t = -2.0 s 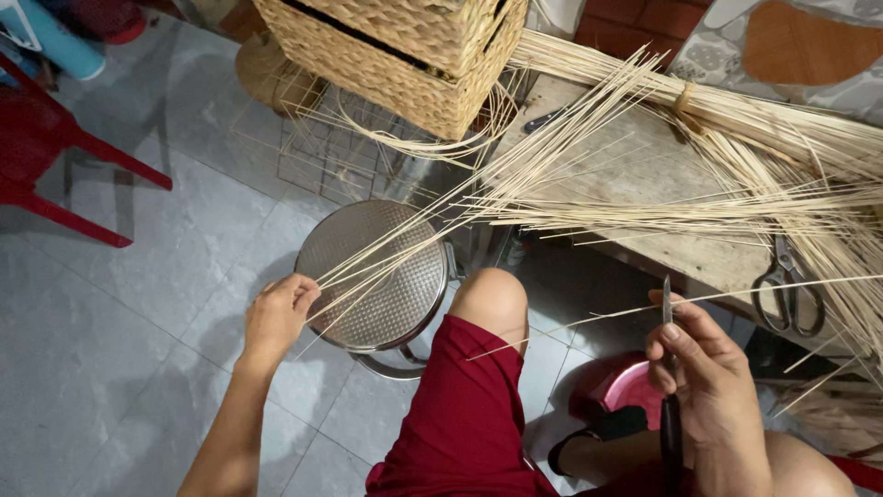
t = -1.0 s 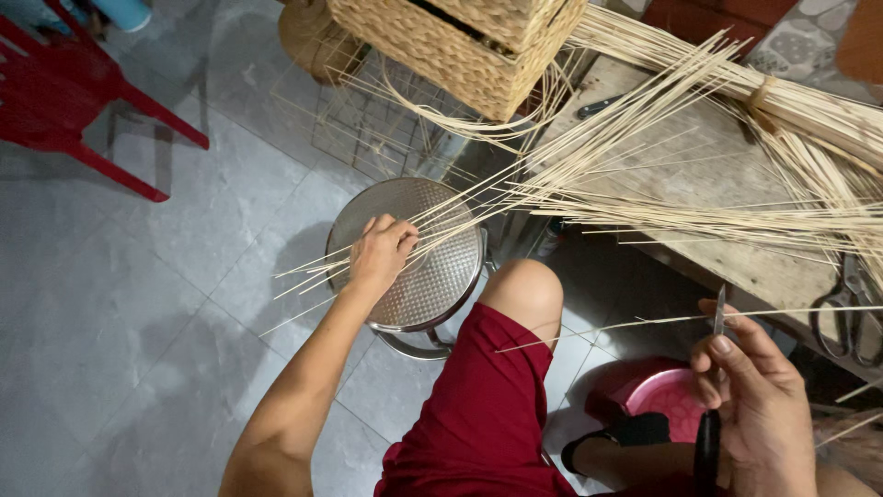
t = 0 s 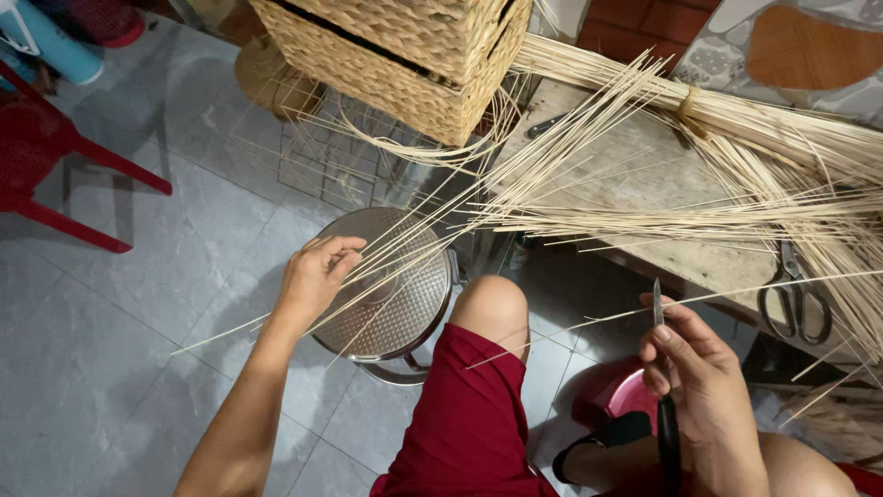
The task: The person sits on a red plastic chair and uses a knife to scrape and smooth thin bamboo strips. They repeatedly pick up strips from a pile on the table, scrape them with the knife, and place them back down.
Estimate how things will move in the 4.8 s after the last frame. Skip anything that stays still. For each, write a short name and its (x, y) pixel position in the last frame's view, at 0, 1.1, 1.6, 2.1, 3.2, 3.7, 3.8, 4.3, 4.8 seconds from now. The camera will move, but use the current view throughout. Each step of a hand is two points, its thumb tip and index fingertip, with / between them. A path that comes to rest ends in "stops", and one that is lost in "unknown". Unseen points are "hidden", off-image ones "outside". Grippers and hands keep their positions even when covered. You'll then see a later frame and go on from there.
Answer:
black-handled knife: (664, 380) (674, 366) (676, 354) (670, 360) (714, 390) (653, 385) (666, 385) (707, 393) (715, 397)
thin bamboo strip: (717, 294) (747, 291) (772, 294) (783, 277) (784, 293) (638, 335) (642, 332) (754, 310) (751, 315)
thin bamboo strip: (345, 280) (424, 60) hidden hidden hidden hidden hidden hidden hidden
left hand: (356, 257)/(360, 243) outside outside unknown
right hand: (661, 330)/(650, 302) (672, 328)/(659, 299) (671, 333)/(660, 306) (669, 323)/(656, 299) (710, 344)/(696, 318) (640, 344)/(628, 324) (656, 344)/(643, 324) (705, 341)/(696, 319) (713, 341)/(706, 322)

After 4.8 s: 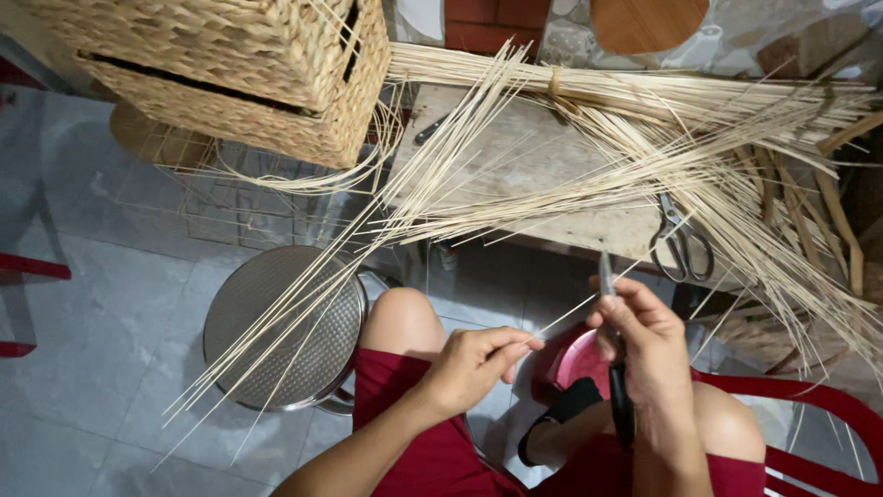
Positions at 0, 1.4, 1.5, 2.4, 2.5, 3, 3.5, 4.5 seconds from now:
black-handled knife: (615, 352) (574, 359) (581, 357) (652, 353) (656, 342) (609, 364) (612, 365) (709, 360)
thin bamboo strip: (628, 271) (614, 263) (614, 268) (540, 328) (523, 307) (620, 285) (624, 283) (598, 325)
left hand: (523, 347)/(537, 344) (497, 354)/(520, 351) (494, 358)/(519, 356) (429, 379)/(454, 381) (430, 367)/(453, 366) (455, 320)/(462, 306) (384, 287)/(376, 285) (349, 246)/(343, 233)
right hand: (604, 301)/(597, 285) (557, 330)/(547, 306) (567, 326)/(557, 304) (657, 295)/(650, 275) (658, 297)/(655, 266) (598, 320)/(584, 296) (605, 317)/(589, 293) (742, 310)/(718, 289)

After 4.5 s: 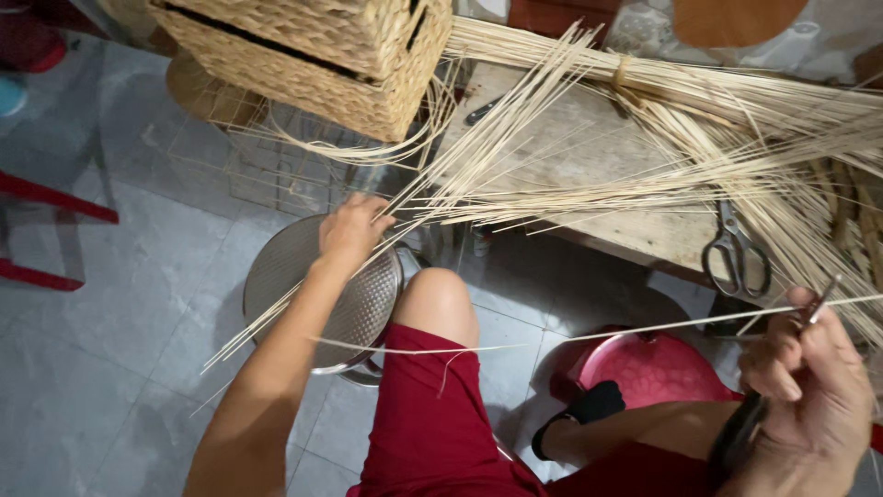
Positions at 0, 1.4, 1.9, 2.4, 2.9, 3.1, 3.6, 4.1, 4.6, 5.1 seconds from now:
black-handled knife: (773, 380) (648, 367) (639, 363) (640, 374) (660, 367) (637, 370) (684, 373) (615, 376) (646, 372) (707, 366)
thin bamboo strip: (648, 329) (551, 312) (576, 336) (582, 338) (620, 324) (618, 319) (683, 275) (608, 273) (602, 275) (618, 268)
left hand: (393, 221)/(388, 208) (547, 320)/(567, 327) (561, 346)/(566, 370) (565, 349)/(575, 372) (546, 363)/(561, 367) (546, 357)/(561, 364) (534, 352)/(551, 362) (552, 321)/(569, 322) (540, 319)/(557, 322) (519, 327)/(537, 336)
right hand: (821, 331)/(794, 305) (636, 321)/(627, 290) (627, 326)/(613, 303) (640, 330)/(630, 296) (655, 323)/(642, 297) (628, 329)/(617, 307) (683, 323)/(678, 287) (596, 342)/(585, 300) (637, 335)/(633, 292) (743, 321)/(766, 278)

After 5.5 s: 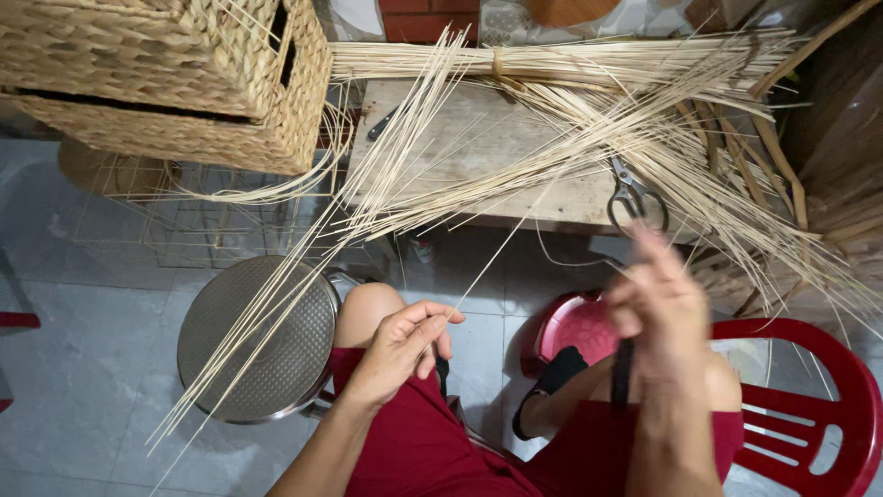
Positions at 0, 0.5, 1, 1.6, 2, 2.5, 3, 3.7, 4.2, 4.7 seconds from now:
black-handled knife: (628, 318) (563, 331) (549, 333) (579, 321) (634, 314) (676, 313) (701, 312) (548, 348) (613, 320) (532, 342)
thin bamboo strip: (510, 237) (598, 217) (639, 191) (627, 225) (586, 269) (526, 297) (520, 271) (548, 242) (628, 245) (550, 250)
left hand: (441, 320)/(460, 322) (462, 341)/(480, 346) (467, 320)/(488, 321) (474, 342)/(485, 349) (415, 362)/(428, 366) (359, 363)/(372, 366) (408, 355)/(416, 351) (462, 328)/(475, 323) (430, 349)/(448, 346) (465, 343)/(480, 339)
right hand: (626, 274)/(628, 231) (546, 294)/(538, 266) (530, 299)/(525, 273) (568, 284)/(564, 261) (634, 265)/(629, 249) (695, 259)/(690, 242) (736, 259)/(733, 239) (537, 319)/(523, 286) (599, 278)/(594, 249) (514, 315)/(503, 296)

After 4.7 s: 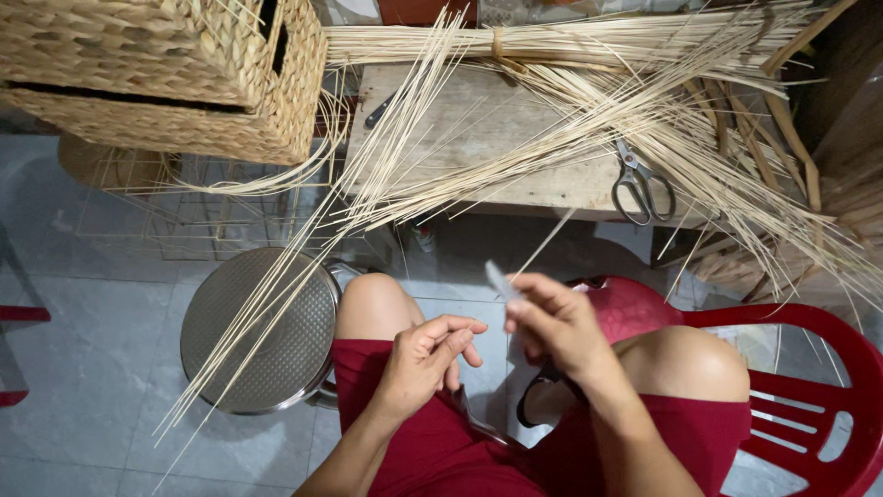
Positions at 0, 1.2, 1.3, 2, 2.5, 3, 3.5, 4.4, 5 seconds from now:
black-handled knife: (534, 331) (553, 323) (570, 317) (530, 338) (559, 324) (548, 326) (551, 320) (542, 320) (541, 317)
thin bamboo strip: (552, 237) (602, 220) (608, 223) (624, 176) (601, 222) (564, 235) (608, 193) outside outside
left hand: (466, 333)/(481, 329) (463, 337)/(475, 338) (462, 337)/(474, 338) (472, 327)/(478, 331) (462, 333)/(469, 347) (456, 332)/(457, 350) (460, 348)/(464, 355) (106, 32)/outside outside
right hand: (515, 305)/(504, 285) (534, 292)/(525, 275) (550, 282)/(542, 262) (505, 316)/(491, 297) (538, 290)/(527, 269) (526, 289)/(514, 272) (533, 284)/(521, 267) (526, 308)/(511, 280) (526, 303)/(513, 279)

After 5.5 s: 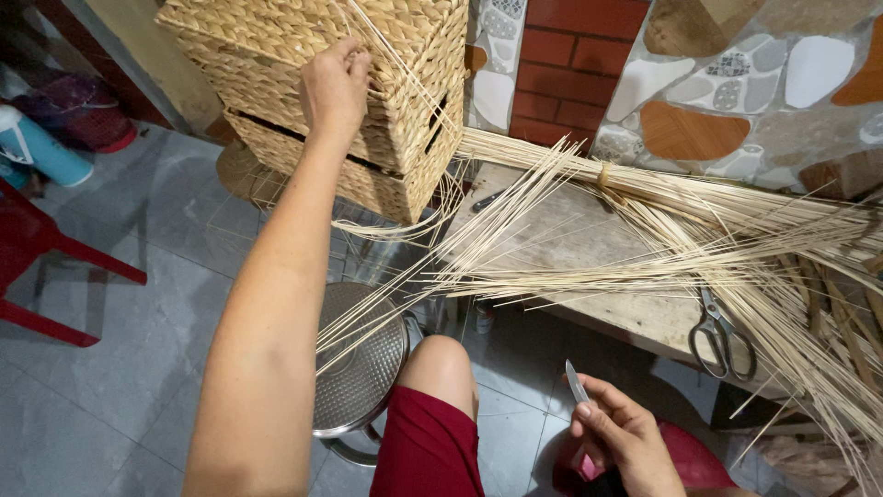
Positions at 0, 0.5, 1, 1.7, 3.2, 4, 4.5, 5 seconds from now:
black-handled knife: (593, 428) (643, 440) (657, 442) (664, 440) (606, 455) (707, 463) (595, 461) (599, 465)
thin bamboo strip: (345, 28) (353, 42) (363, 61) (363, 61) (363, 61) hidden hidden hidden
thin bamboo strip: hidden hidden hidden (674, 262) (606, 375) (714, 388) (471, 344) (525, 394)
left hand: (367, 59)/(362, 55) (390, 77)/(391, 49) (555, 290)/(559, 283) (564, 275)/(562, 270) (488, 436)/(502, 435) (432, 371)/(436, 365) (308, 310)/(304, 290) (498, 359)/(514, 343)
right hand: (583, 408)/(572, 380) (641, 393)/(634, 368) (660, 391)/(650, 368) (663, 391)/(650, 372) (588, 410)/(577, 391) (733, 402)/(727, 381) (604, 395)/(589, 380) (598, 413)/(574, 390)

